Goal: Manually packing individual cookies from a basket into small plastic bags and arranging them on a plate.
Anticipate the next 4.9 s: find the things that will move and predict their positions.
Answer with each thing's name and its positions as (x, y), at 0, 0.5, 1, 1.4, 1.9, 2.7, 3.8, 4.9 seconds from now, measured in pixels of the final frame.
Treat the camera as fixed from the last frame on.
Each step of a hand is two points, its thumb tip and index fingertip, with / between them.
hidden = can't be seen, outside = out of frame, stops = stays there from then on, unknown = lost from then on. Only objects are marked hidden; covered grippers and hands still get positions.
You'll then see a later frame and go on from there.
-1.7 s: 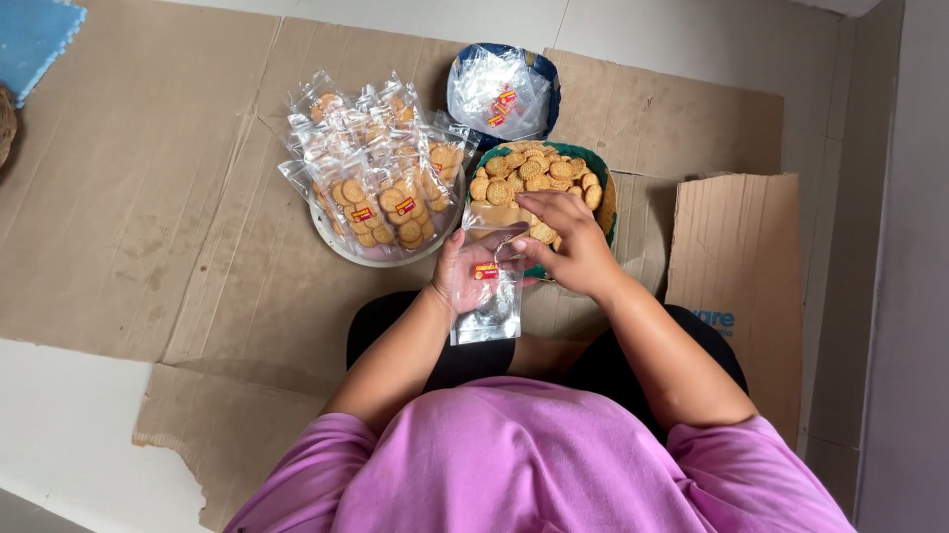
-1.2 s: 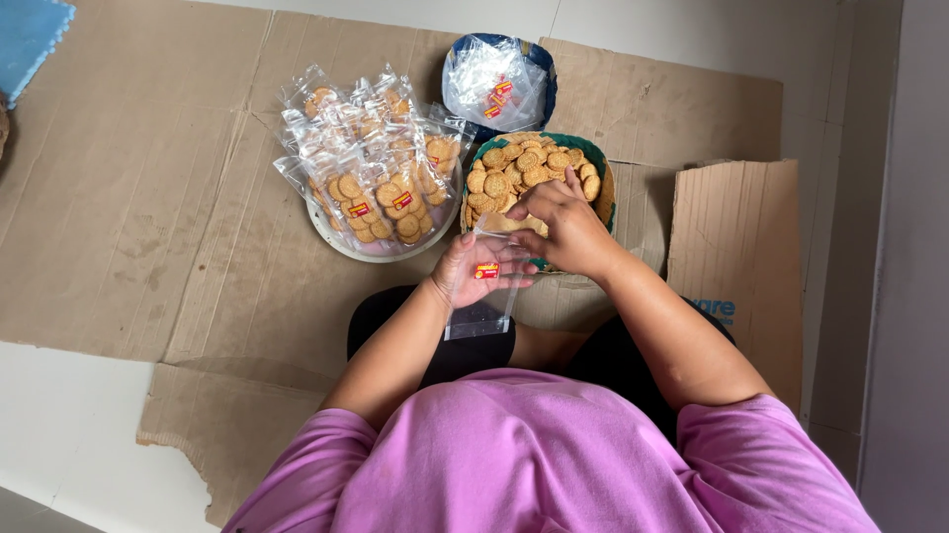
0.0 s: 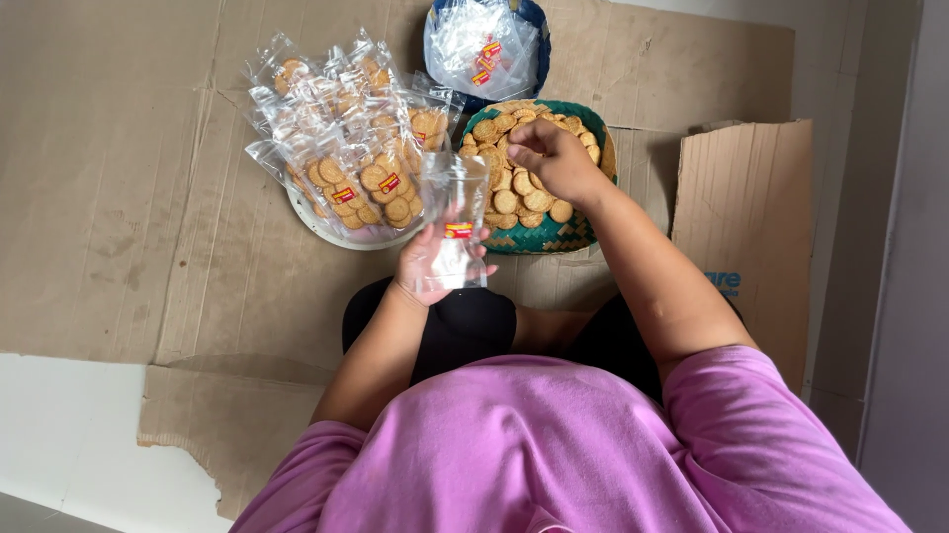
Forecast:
clear plastic bag with red label: (454, 222) (458, 217) (476, 228) (487, 237) (498, 201) (483, 177) (494, 193) (502, 196)
round golden cookie: hidden hidden (542, 165) (510, 188) (472, 219) (450, 205) (459, 210) (465, 210)
left hand: (428, 221)/(455, 204) (427, 211)/(462, 197) (441, 216)/(487, 208) (452, 223)/(500, 221) (413, 214)/(477, 214) (467, 219)/(467, 201) (475, 227)/(478, 210) (480, 229)/(484, 214)
right hand: (510, 156)/(512, 143) (487, 235)/(483, 229) (544, 164)/(544, 152) (511, 179)/(519, 171) (525, 167)/(539, 179) (595, 166)/(606, 144) (572, 154)/(579, 141) (569, 169)/(581, 155)

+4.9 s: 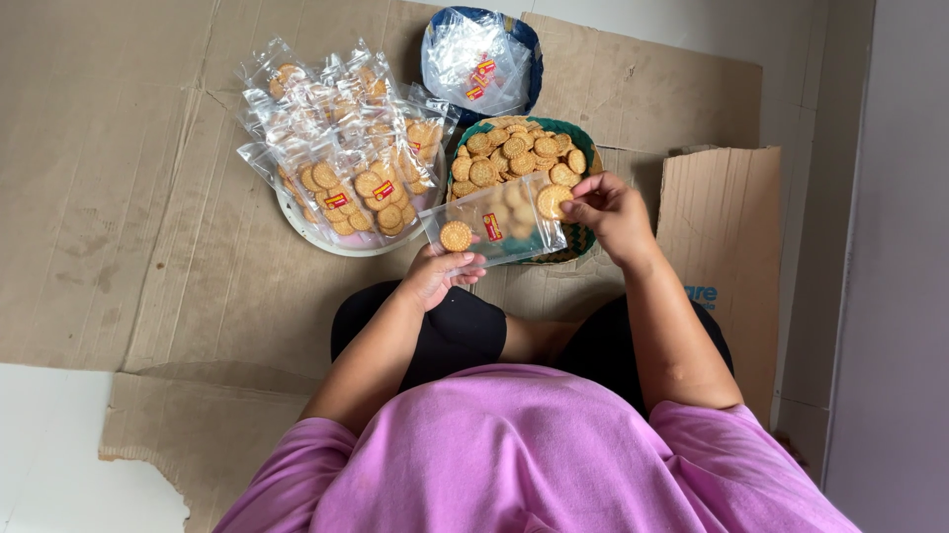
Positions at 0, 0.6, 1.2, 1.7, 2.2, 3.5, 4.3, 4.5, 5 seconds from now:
clear plastic bag with red label: (494, 224) (487, 218) (499, 221) (501, 223) (500, 231) (494, 242) (490, 242) (489, 250) (492, 243)
round golden cookie: (455, 235) (449, 233) (464, 224) (465, 218) (465, 224) (454, 238) stops
round golden cookie: (555, 201) (541, 197) (511, 224) (497, 234) (494, 241) (474, 258) (466, 257) (458, 264) (458, 268)
left hand: (470, 256)/(474, 240) (467, 250)/(469, 237) (466, 239)/(465, 242) (466, 238)/(468, 239) (466, 237)/(468, 240) (461, 233)/(484, 238) (452, 229)/(470, 231) (459, 233)/(475, 232) (473, 257)/(467, 239)
right hand: (564, 206)/(576, 193) (556, 207)/(563, 188) (527, 244)/(521, 207) (522, 247)/(518, 222) (505, 255)/(504, 229) (523, 264)/(503, 249) (505, 263)/(492, 247) (512, 283)/(492, 258) (508, 254)/(508, 244)

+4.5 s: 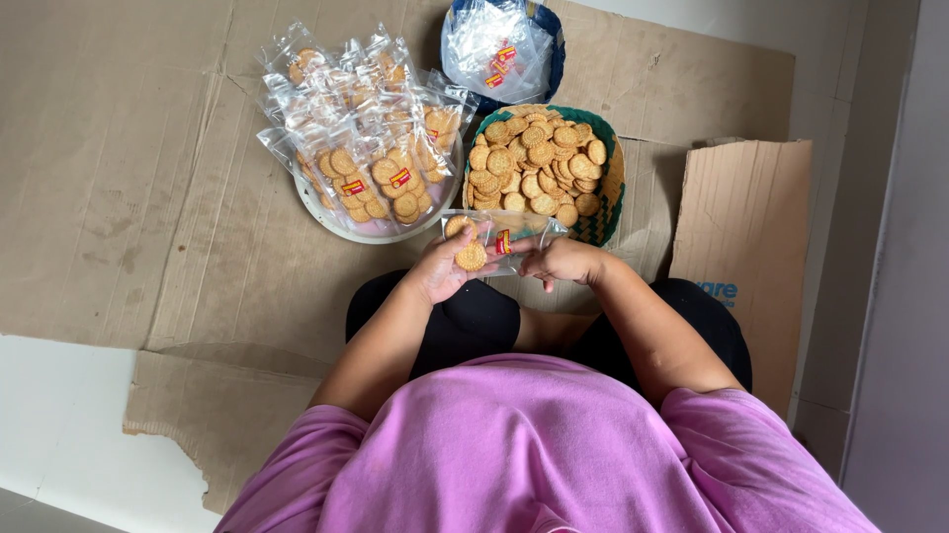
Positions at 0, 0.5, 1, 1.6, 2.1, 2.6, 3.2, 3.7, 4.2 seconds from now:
clear plastic bag with red label: (501, 241) (505, 235) (503, 215) (481, 193) (480, 194) (479, 195) (485, 203) (495, 214) (494, 214)
round golden cookie: (460, 230) (460, 233) (457, 222) (436, 216) (434, 216) (431, 215) (436, 222) (446, 224) (447, 221)
round golden cookie: (470, 255) (469, 258) (470, 246) (453, 237) (452, 238) (449, 237) (453, 245) stops
round golden cookie: hidden hidden hidden hidden hidden hidden hidden (571, 179) (490, 219)
left hand: (471, 224)/(487, 223) (484, 248)/(479, 230) (476, 227)/(480, 213) (450, 217)/(451, 202) (448, 217)/(449, 202) (442, 215)/(449, 203) (450, 225)/(454, 210) (461, 229)/(464, 208) (462, 228)/(463, 207)
right hand: (524, 275)/(504, 249) (521, 246)/(520, 236) (531, 198)/(529, 207) (562, 157)/(556, 160) (550, 229)/(533, 214) (563, 220)/(567, 213) (561, 217)/(560, 215) (577, 182)/(581, 160) (556, 209)/(556, 194)

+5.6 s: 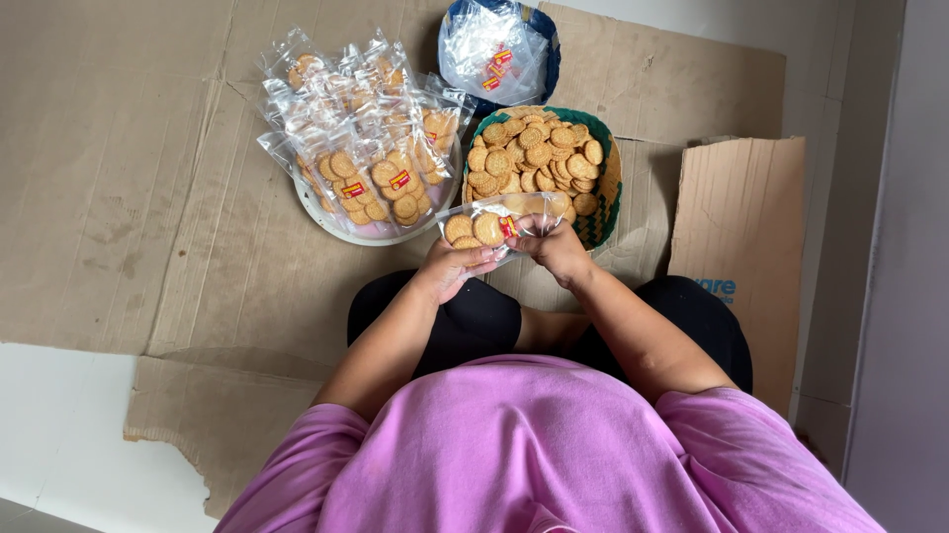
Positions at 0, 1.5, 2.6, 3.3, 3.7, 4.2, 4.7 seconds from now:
clear plastic bag with red label: (503, 228) (484, 200) (485, 199) (487, 209) (487, 207) (492, 215) (494, 219)
round golden cookie: (458, 228) (436, 218) (439, 216) (441, 218) (442, 218) stops
round golden cookie: (489, 228) (454, 210) (457, 209) (462, 211) (462, 208) (469, 214) (472, 217)
round golden cookie: hidden hidden (557, 179) (551, 172) (531, 193) (514, 221) (501, 229)
left hand: (492, 253)/(484, 232) (444, 209)/(458, 216) (451, 211)/(462, 215) (458, 214)/(466, 217) (459, 212)/(466, 214) (465, 216)/(472, 220) (470, 220)/(471, 220)
right hand: (503, 243)/(512, 232) (534, 180)/(530, 177) (559, 184)/(575, 174) (551, 173)/(568, 163) (545, 185)/(549, 167) (523, 228)/(514, 204) (521, 234)/(512, 212)

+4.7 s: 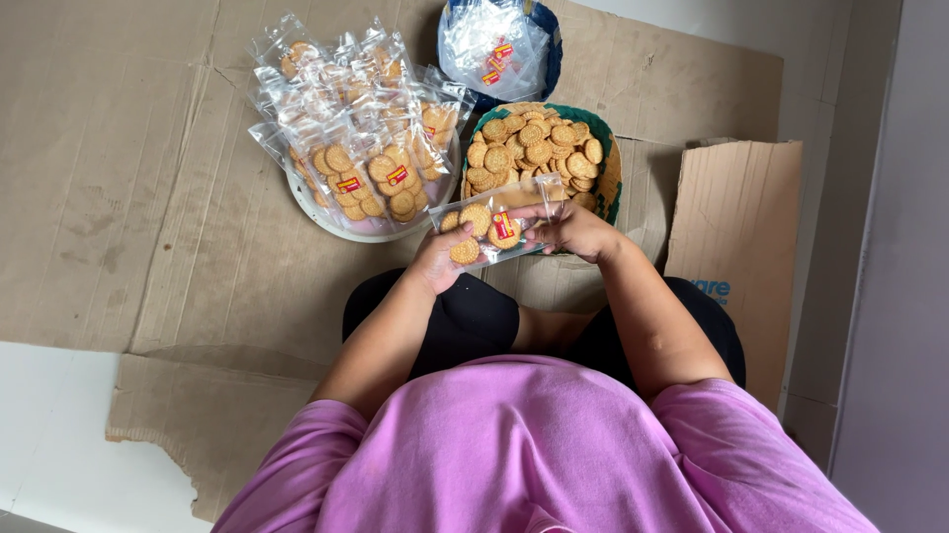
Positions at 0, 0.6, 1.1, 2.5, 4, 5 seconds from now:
clear plastic bag with red label: (497, 222) (497, 229) (496, 230) (471, 194) (471, 201) (489, 219)
round golden cookie: (451, 222) (451, 224) (450, 225) (424, 214) (424, 220) (440, 223)
round golden cookie: (464, 250) (462, 252) (462, 255) (444, 239) (443, 244) (455, 250)
round golden cookie: (474, 219) (474, 223) (474, 224) (442, 202) (442, 208) (462, 216)
round golden cookie: (504, 232) (486, 245) (484, 248) (458, 222) (458, 228) (475, 240)
left hand: (473, 222)/(473, 222) (475, 227)/(474, 223) (478, 233)/(474, 223) (444, 209)/(443, 204) (443, 217)/(443, 213) (466, 229)/(461, 218)
right hand: (524, 238)/(516, 216) (520, 253)/(506, 232) (526, 255)/(506, 234) (540, 178)/(541, 181) (506, 225)/(515, 222) (558, 185)/(571, 170)

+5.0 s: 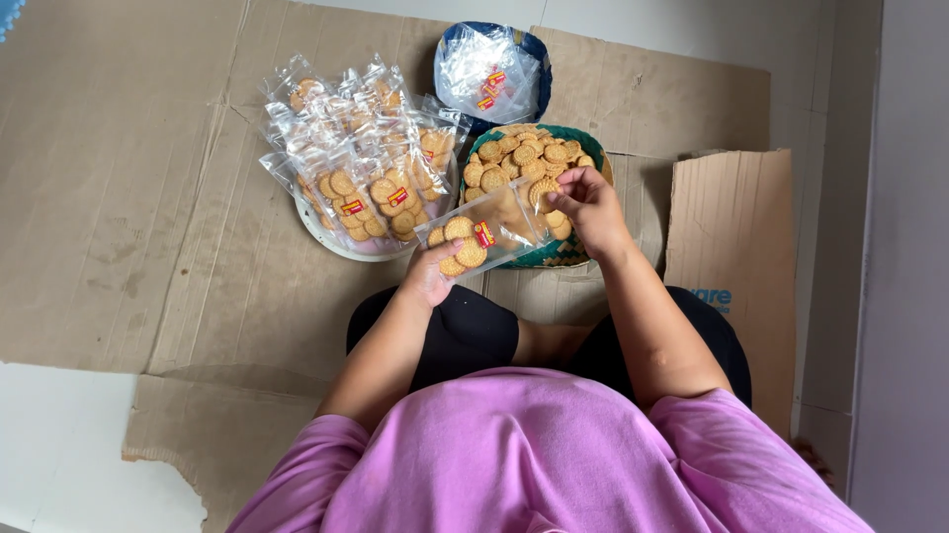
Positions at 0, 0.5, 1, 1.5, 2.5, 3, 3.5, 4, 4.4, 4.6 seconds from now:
round golden cookie: (546, 195) (529, 235) (510, 239) (494, 235) (471, 219) (472, 220) (474, 217) (482, 219) stops
round golden cookie: hidden hidden hidden hidden hidden hidden hidden (543, 189) (524, 213) (524, 224)
left hand: (462, 241)/(458, 232) (467, 247)/(464, 236) (472, 253)/(469, 239) (477, 250)/(474, 241) (456, 234)/(452, 230) (457, 236)/(452, 231) (458, 235)/(453, 229) (466, 237)/(460, 230) stops
right hand: (545, 194)/(557, 180) (545, 223)/(547, 218) (544, 249)/(527, 239) (530, 234)/(516, 222) (512, 248)/(516, 257) (489, 232)/(499, 223) (542, 221)/(540, 214) (548, 182)/(560, 178) (529, 212)/(534, 188) (526, 224)/(529, 203)

